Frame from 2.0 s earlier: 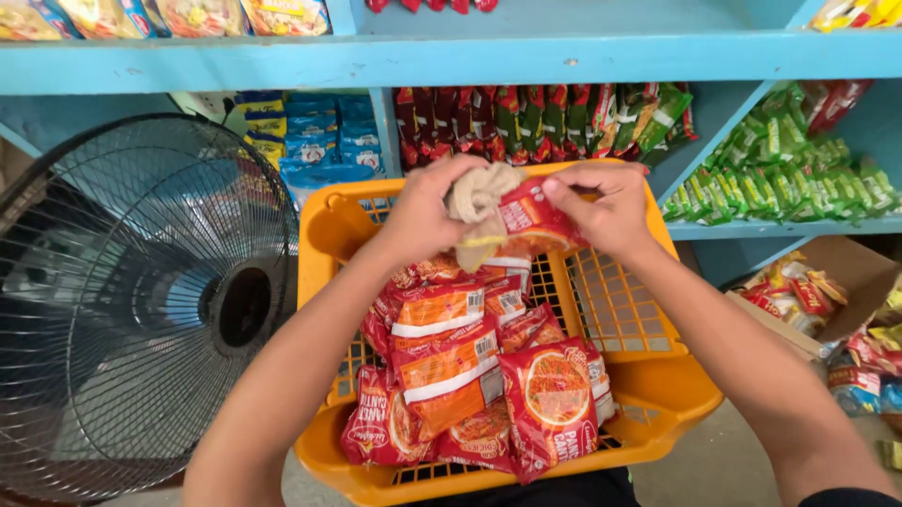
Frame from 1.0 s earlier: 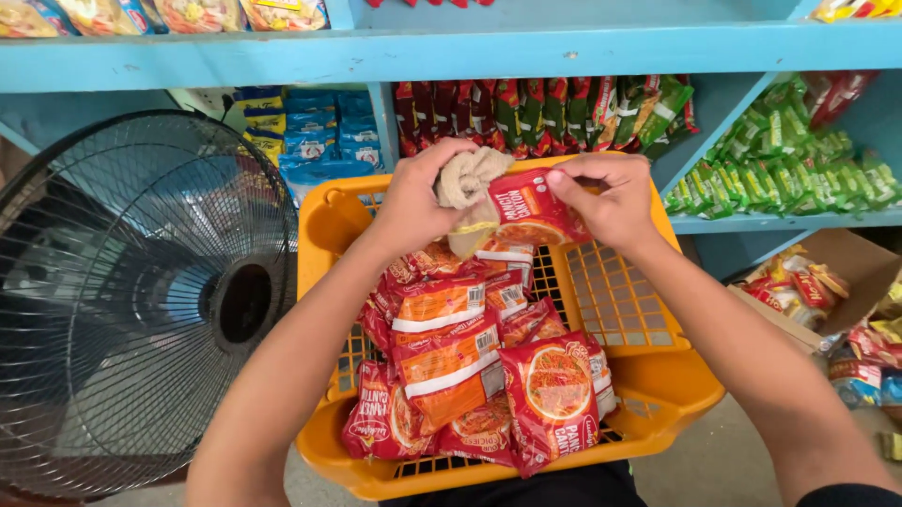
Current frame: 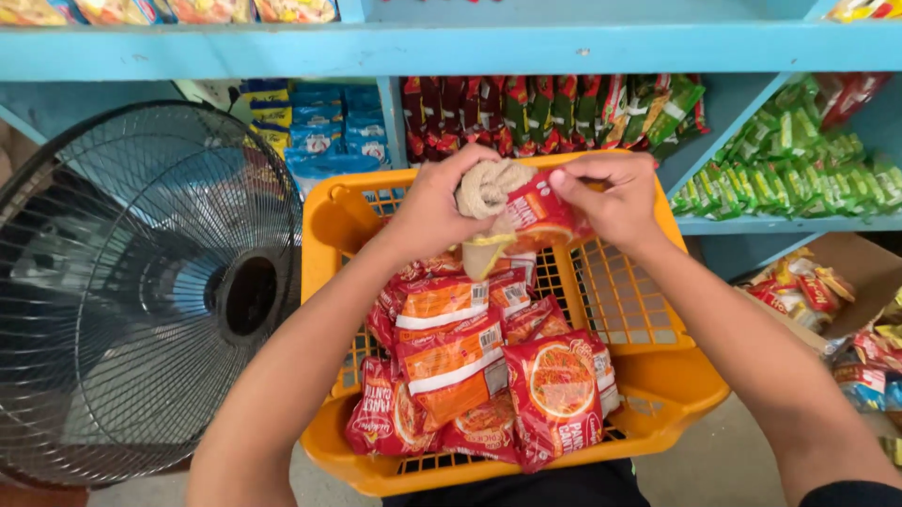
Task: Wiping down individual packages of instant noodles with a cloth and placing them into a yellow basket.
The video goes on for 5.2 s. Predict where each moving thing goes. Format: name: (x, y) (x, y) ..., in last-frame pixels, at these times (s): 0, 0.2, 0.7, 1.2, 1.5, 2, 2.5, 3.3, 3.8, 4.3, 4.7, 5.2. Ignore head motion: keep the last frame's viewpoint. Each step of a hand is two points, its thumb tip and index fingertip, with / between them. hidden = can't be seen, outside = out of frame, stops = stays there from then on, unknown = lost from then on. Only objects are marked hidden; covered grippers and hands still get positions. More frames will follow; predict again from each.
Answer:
red instant noodle packet: (540, 213) (538, 211) (537, 213) (539, 245) (540, 237) (543, 213) (531, 205) (553, 220) (565, 208) (577, 167) (586, 143) (562, 194)
beige cloth with yellow trim: (488, 200) (483, 198) (471, 204) (498, 214) (497, 210) (486, 195) (474, 186) (509, 205) (502, 199) (580, 229) (573, 214) (485, 183)
left hand: (494, 220)/(504, 167) (487, 217)/(496, 162) (474, 222)/(485, 172) (506, 226)/(516, 173) (500, 229)/(515, 174) (488, 215)/(502, 159) (478, 203)/(486, 148) (523, 243)/(513, 164) (514, 208)/(509, 177) (565, 288)/(601, 231) (564, 273)/(578, 191) (502, 180)/(495, 159)
right hand: (559, 181)/(560, 189) (564, 172)/(567, 177) (562, 168)/(563, 175) (523, 218)/(528, 224) (535, 209)/(537, 218) (568, 175)/(569, 180) (568, 162)/(564, 163) (571, 169)/(557, 181) (618, 138)/(585, 161) (616, 140)/(568, 160) (615, 135)/(575, 152) (650, 124)/(590, 139)

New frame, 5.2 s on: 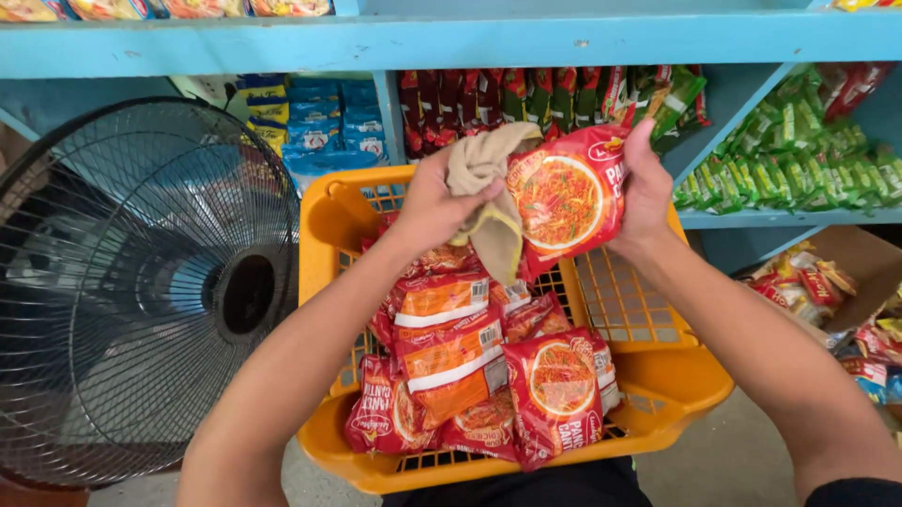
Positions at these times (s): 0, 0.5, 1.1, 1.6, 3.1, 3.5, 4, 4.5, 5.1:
red instant noodle packet: (567, 194) (523, 174) (528, 218) (517, 239) (569, 153) (567, 150) (567, 169) stops
beige cloth with yellow trim: (488, 183) (463, 148) (500, 179) (511, 196) (550, 202) (539, 194) (514, 171) stops
left hand: (505, 180)/(498, 158) (461, 172)/(463, 141) (505, 216)/(497, 176) (490, 228)/(501, 198) (562, 283)/(553, 209) (545, 243)/(553, 185) (514, 203)/(500, 164) (505, 197)/(494, 178) (513, 201)/(494, 185)
right hand: (657, 123)/(596, 139) (563, 153)/(575, 134) (516, 225)/(525, 187) (527, 215)/(538, 183) (569, 158)/(559, 166) (584, 143)/(570, 174) (600, 135)/(580, 165) stops

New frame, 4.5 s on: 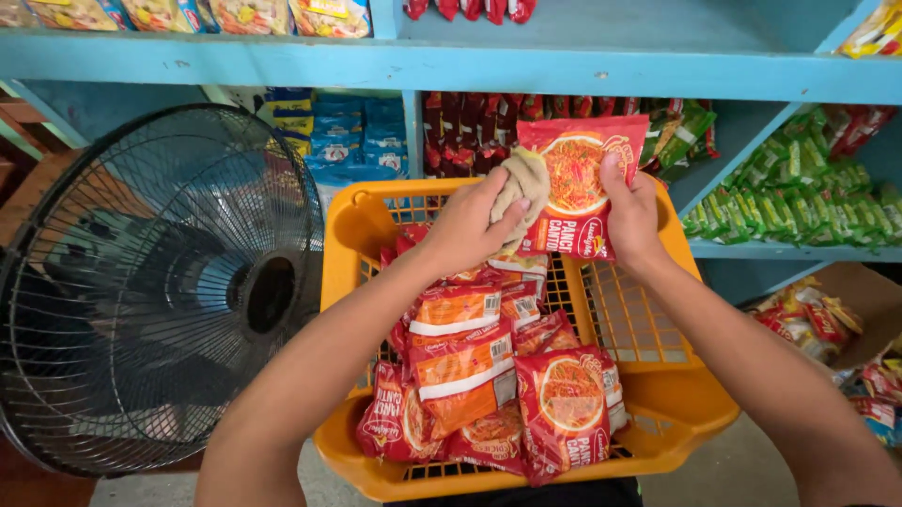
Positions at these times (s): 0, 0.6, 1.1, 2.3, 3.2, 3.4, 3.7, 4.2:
red instant noodle packet: (579, 183) (582, 182) (557, 195) (540, 243) (544, 256) (540, 247) (543, 226) (541, 259)
beige cloth with yellow trim: (520, 190) (526, 187) (490, 190) (525, 216) (524, 225) (517, 220) (492, 220) (515, 228)
left hand: (522, 209)/(511, 191) (529, 213)/(511, 198) (513, 182)/(503, 169) (525, 226)/(519, 209) (530, 231)/(522, 219) (521, 221)/(515, 213) (502, 218)/(496, 203) (523, 240)/(516, 223)
right hand: (613, 156)/(593, 184) (618, 154)/(595, 182) (581, 181)/(575, 197) (555, 216)/(559, 222) (554, 220)/(557, 220) (559, 215)/(560, 214) (573, 197)/(577, 197) (546, 225)/(549, 230)

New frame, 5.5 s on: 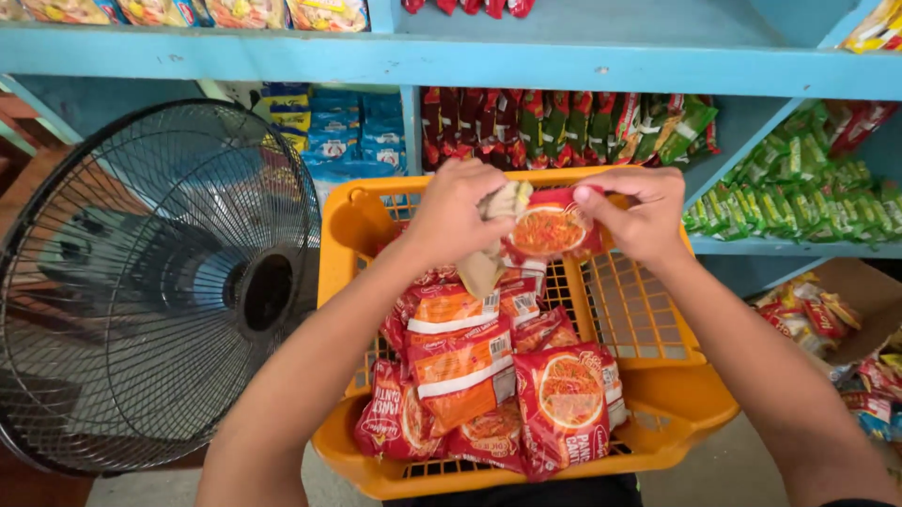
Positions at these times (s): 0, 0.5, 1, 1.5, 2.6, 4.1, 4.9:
red instant noodle packet: (552, 228) (556, 217) (563, 244) (559, 213) (557, 211) (553, 243) (549, 242)
beige cloth with yellow trim: (493, 223) (489, 173) (530, 225) (486, 215) (494, 226) (507, 239) (517, 235)
left hand: (516, 219)/(503, 201) (474, 156)/(486, 151) (533, 219)/(549, 204) (483, 188)/(497, 168) (500, 196)/(506, 186) (529, 238)/(526, 204) (530, 231)/(528, 210)
right hand: (579, 194)/(582, 196) (578, 184)/(582, 187) (569, 209)/(572, 208) (596, 170)/(597, 170) (592, 183)/(593, 181) (557, 214)/(559, 214) (553, 220)/(563, 233)

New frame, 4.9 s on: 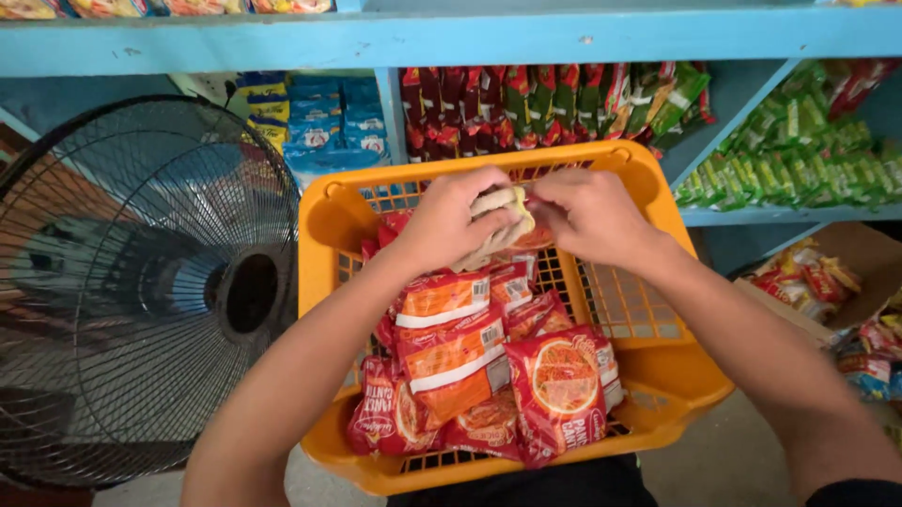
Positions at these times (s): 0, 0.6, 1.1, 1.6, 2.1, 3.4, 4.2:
red instant noodle packet: (533, 228) (564, 208) (566, 193) (570, 182) (561, 176) (544, 210) (531, 245)
beige cloth with yellow trim: (499, 223) (511, 225) (494, 211) (506, 210) (465, 179) (506, 211) (501, 231)
left hand: (511, 218)/(509, 196) (524, 243)/(513, 208) (503, 192)/(509, 187) (527, 217)/(511, 216) (444, 136)/(467, 163) (523, 206)/(499, 179) (518, 200)/(506, 192)
right hand: (536, 205)/(547, 219) (582, 158)/(566, 179) (622, 113)/(595, 153) (628, 108)/(596, 130) (639, 107)/(600, 120) (577, 154)/(544, 166) (545, 174)/(523, 191)

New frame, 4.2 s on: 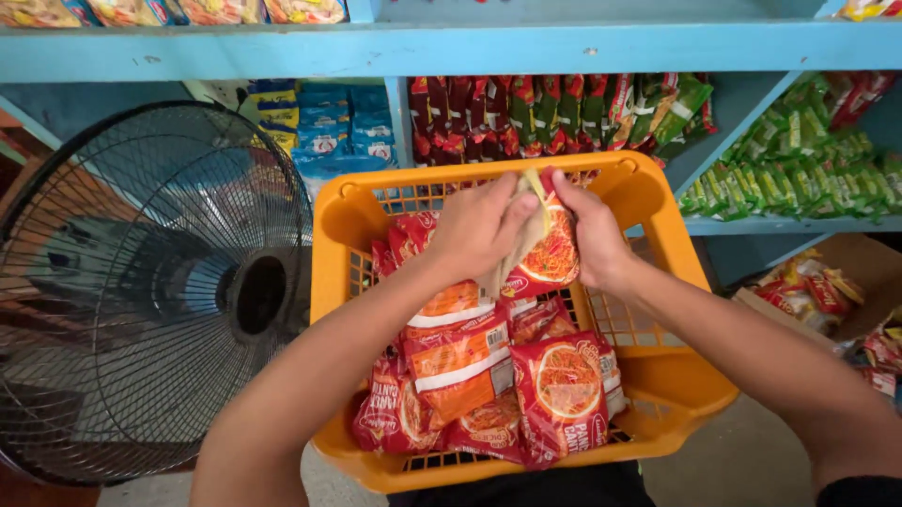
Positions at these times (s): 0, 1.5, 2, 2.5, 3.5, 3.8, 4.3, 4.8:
red instant noodle packet: (544, 246) (548, 236) (545, 235) (546, 238) (564, 203) (547, 186) (528, 213) (528, 225)
beige cloth with yellow trim: (514, 232) (519, 228) (490, 219) (500, 233) (492, 219) (475, 205) (495, 207) (500, 216)
left hand: (533, 201)/(520, 194) (532, 203)/(518, 179) (491, 156)/(487, 199) (506, 178)/(504, 201) (519, 202)/(504, 182) (493, 169)/(482, 158) (502, 188)/(496, 177) (511, 208)/(499, 203)
right hand: (561, 176)/(537, 193) (574, 165)/(553, 188) (573, 166)/(553, 192) (565, 176)/(553, 213) (620, 126)/(595, 154) (614, 128)/(588, 146) (508, 234)/(524, 186) (515, 247)/(520, 202)

